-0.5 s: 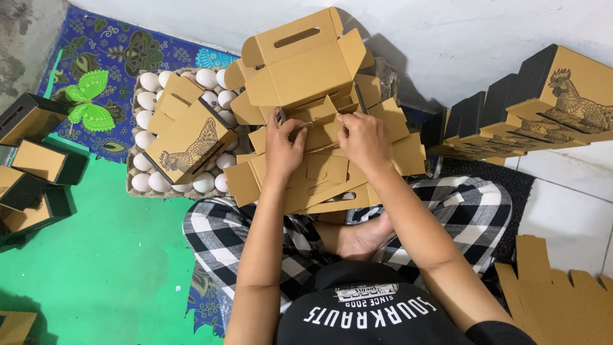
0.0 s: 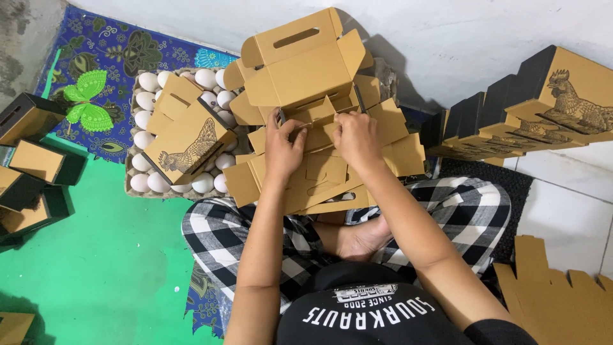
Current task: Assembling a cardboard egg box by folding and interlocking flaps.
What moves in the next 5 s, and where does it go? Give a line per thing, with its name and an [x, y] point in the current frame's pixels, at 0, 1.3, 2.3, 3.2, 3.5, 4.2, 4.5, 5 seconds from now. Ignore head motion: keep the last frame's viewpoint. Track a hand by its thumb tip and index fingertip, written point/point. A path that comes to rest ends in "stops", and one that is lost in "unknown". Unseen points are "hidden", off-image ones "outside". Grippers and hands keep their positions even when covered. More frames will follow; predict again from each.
small slotted cardboard strip: [327, 168] [327, 168] [324, 117] [310, 117] [310, 116] [309, 116] [307, 118] [313, 124]
right hand: [342, 127]/[335, 121] [351, 160]/[348, 159] [336, 132]/[336, 107] [320, 136]/[314, 124] [320, 136]/[313, 124] [318, 137]/[312, 128] [312, 144]/[313, 126] [344, 125]/[348, 117]

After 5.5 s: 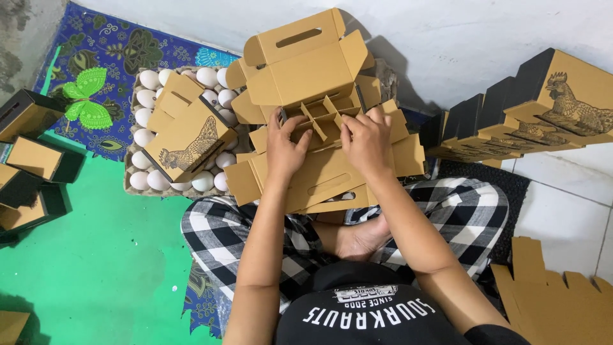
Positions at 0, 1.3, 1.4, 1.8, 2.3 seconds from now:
left hand: [311, 132]/[306, 118] [326, 143]/[307, 113] [326, 143]/[308, 113] [326, 142]/[308, 115] [318, 138]/[294, 109]
right hand: [343, 125]/[342, 118] [343, 126]/[348, 106] [343, 125]/[347, 104] [345, 126]/[346, 106] [340, 121]/[354, 107]

